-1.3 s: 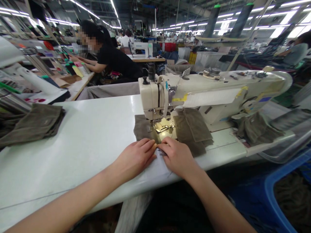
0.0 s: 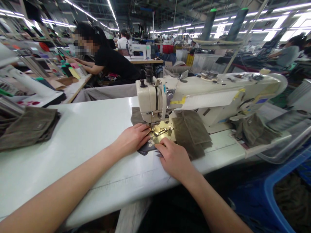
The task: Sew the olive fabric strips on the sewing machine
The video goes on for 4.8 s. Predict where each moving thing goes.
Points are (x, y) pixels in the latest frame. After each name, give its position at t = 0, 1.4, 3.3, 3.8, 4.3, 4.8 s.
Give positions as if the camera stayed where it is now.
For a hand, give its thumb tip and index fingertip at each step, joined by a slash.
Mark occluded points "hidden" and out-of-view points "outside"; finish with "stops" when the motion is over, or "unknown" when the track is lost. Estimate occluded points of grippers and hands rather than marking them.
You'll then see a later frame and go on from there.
olive fabric strip with label: (139, 121) (116, 149) hidden hidden hidden hidden
stack of olive fabric strips: (30, 128) (30, 128) (24, 143) outside hidden hidden
left hand: (151, 136)/(151, 132) (111, 176)/(120, 165) (18, 161)/outside unknown
right hand: (162, 154)/(156, 149) (115, 130)/(118, 125) outside/(15, 126) unknown

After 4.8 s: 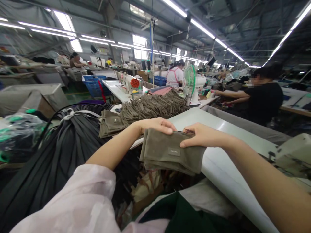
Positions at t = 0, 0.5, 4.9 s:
stack of olive fabric strips: (173, 151) (176, 128) hidden
left hand: (176, 132)/(176, 136) (171, 128)/(171, 123) (233, 167)/(238, 167)
right hand: (179, 147)/(185, 144) (181, 129)/(184, 132) unknown

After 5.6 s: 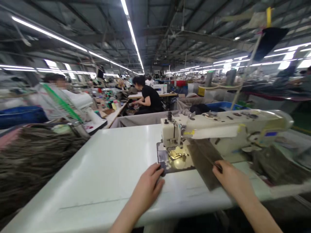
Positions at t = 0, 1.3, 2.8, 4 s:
olive fabric strip with label: (207, 163) (181, 222) (168, 184) (167, 179)
left hand: (160, 179)/(163, 170) (172, 185)/(170, 174) (166, 157)/(165, 160) (166, 153)/(163, 155)
right hand: (214, 165)/(212, 165) (180, 201)/(181, 203) (184, 207)/(183, 205) (187, 201)/(181, 202)

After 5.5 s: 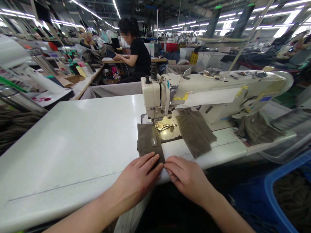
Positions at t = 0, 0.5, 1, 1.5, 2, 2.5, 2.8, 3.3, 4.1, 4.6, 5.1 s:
olive fabric strip with label: (150, 144) (149, 139) (148, 131) (145, 125) (144, 120) (142, 115) (142, 114) (139, 115) (104, 126) stops
olive fabric strip with label: (195, 134) (195, 134) (196, 133) (203, 132) (206, 138) (205, 140) (205, 141) (200, 158) (162, 163) (162, 185) (151, 155)
left hand: (157, 173)/(162, 165) (157, 165)/(161, 157) (156, 157)/(160, 149) (154, 148)/(157, 142) (153, 140)/(156, 135) (152, 133)/(155, 129) (152, 132)/(155, 129) (149, 132)/(152, 126) (158, 151)/(166, 153) (158, 150)/(158, 139) (145, 130)/(142, 133)
right hand: (171, 170)/(163, 168) (174, 159)/(168, 158) (201, 140)/(205, 141) (215, 133)/(217, 136) (217, 136)/(220, 139) (216, 136)/(218, 139) (215, 138)/(218, 140) (209, 143)/(209, 139) (193, 140)/(181, 136) (160, 161)/(161, 166) (175, 165)/(176, 165)

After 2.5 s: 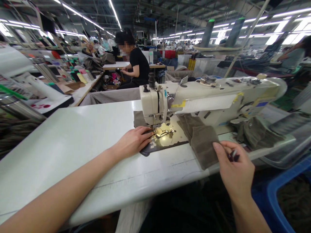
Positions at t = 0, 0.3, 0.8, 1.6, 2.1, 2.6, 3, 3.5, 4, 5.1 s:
olive fabric strip with label: (141, 121) (141, 121) (138, 121) (103, 134) stops
olive fabric strip with label: (205, 146) (205, 147) (200, 167) (160, 174) (160, 198) (150, 164) (152, 167) (152, 166) (150, 162) (151, 161)
left hand: (151, 140)/(154, 135) (151, 139)/(154, 135) (148, 138)/(151, 132) (157, 159)/(165, 161) (157, 159)/(157, 146) (144, 138)/(140, 140) (148, 135)/(145, 140) (151, 134)/(148, 138) (151, 132)/(149, 136) (155, 146)/(152, 141)
right hand: (215, 143)/(218, 145) (215, 145)/(218, 146) (208, 151)/(208, 146) (192, 148)/(180, 143) (159, 170)/(160, 175) (175, 174)/(175, 173) (172, 179)/(172, 176) (173, 184)/(166, 182) (172, 182)/(163, 179) (171, 177)/(165, 177)

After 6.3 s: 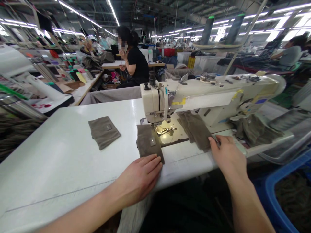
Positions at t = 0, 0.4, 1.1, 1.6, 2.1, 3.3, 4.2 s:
olive fabric strip with label: (149, 144) (148, 137) (145, 128) (143, 123) (141, 119) (66, 133) (66, 133)
olive fabric strip with label: (200, 132) (202, 131) (227, 143) (224, 147) (237, 156) (149, 157) (152, 159)
left hand: (158, 175)/(165, 166) (157, 165)/(163, 157) (154, 151)/(159, 145) (152, 141)/(157, 137) (152, 136)/(156, 134) (146, 125)/(145, 131) (151, 130)/(151, 134)
right hand: (210, 139)/(212, 138) (215, 133)/(215, 132) (249, 136)/(249, 133) (244, 137)/(242, 134) (258, 143)/(252, 137) (165, 168)/(166, 168) (175, 176)/(164, 174)

